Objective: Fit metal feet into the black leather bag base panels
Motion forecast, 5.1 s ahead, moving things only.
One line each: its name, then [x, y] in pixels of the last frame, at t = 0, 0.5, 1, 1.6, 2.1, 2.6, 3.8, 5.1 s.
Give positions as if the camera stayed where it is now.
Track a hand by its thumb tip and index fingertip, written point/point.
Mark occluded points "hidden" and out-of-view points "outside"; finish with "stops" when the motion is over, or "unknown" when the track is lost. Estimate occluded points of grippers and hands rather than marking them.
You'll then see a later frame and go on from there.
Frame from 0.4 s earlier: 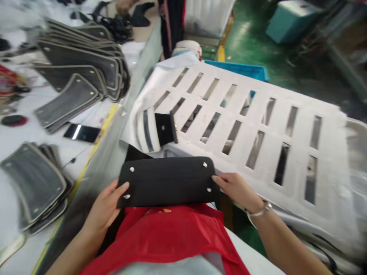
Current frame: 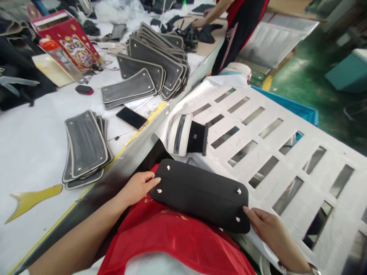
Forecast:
black leather base panel with metal feet: [199, 196] [197, 192] [194, 191] [194, 191] [195, 191] [197, 195] [220, 201] [218, 202]
left hand: [161, 179]/[151, 188] [158, 177]/[148, 187] [154, 178]/[148, 188] [156, 176]/[149, 184] [159, 175]/[150, 183] [202, 178]/[203, 164] [251, 192]/[242, 190] [250, 189]/[242, 190]
right hand: [242, 206]/[254, 225] [239, 205]/[253, 224] [237, 204]/[252, 225] [235, 205]/[250, 226] [239, 204]/[253, 224] [247, 207]/[255, 227] [248, 211]/[253, 226] [252, 212]/[255, 227]

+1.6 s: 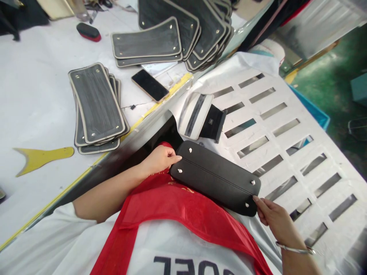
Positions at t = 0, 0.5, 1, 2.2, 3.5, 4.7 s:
black leather base panel with metal feet: [216, 177] [217, 177] [221, 182] [243, 191] [239, 191] [231, 193]
left hand: [182, 157]/[173, 164] [184, 156]/[174, 163] [231, 167]/[230, 153] [270, 187]/[261, 183] [267, 183]/[260, 183] [266, 181]/[269, 168]
right hand: [251, 195]/[260, 213] [255, 194]/[261, 212] [261, 198]/[264, 215] [260, 201]/[261, 213] [264, 202]/[263, 215] [263, 215]/[266, 228]

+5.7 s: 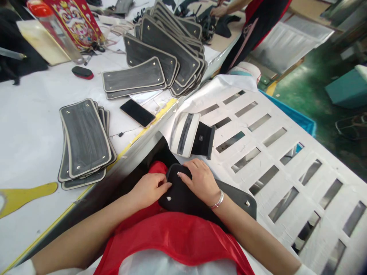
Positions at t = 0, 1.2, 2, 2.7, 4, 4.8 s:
black leather base panel with metal feet: [204, 202] [199, 199] [194, 204] [196, 199] [201, 198] [206, 201]
left hand: [171, 183]/[163, 190] [168, 181]/[161, 190] [160, 188]/[156, 196] [162, 190]/[156, 198] [179, 167]/[181, 165] [199, 182]/[200, 175]
right hand: [179, 173]/[182, 168] [178, 168]/[185, 172] [179, 173]/[171, 166] [175, 182]/[166, 175] [197, 185]/[198, 172] [208, 191]/[208, 177]

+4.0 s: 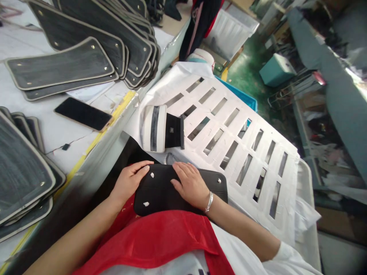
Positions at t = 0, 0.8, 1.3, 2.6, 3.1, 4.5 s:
black leather base panel with metal feet: [179, 191] [184, 192] [184, 193] [187, 197] [184, 198] [183, 196]
black leather bag body on white form: [131, 153] [143, 154] [144, 154] hidden [134, 177] [124, 176]
left hand: [150, 167]/[154, 164] [174, 176]/[175, 168] [170, 170]/[172, 165] [169, 215]/[173, 200] [171, 211]/[172, 172] [168, 172]/[168, 167]
right hand: [173, 180]/[172, 166] [184, 182]/[183, 168] [185, 172]/[183, 167] [194, 219]/[189, 205] [187, 216]/[189, 186] [197, 175]/[198, 163]

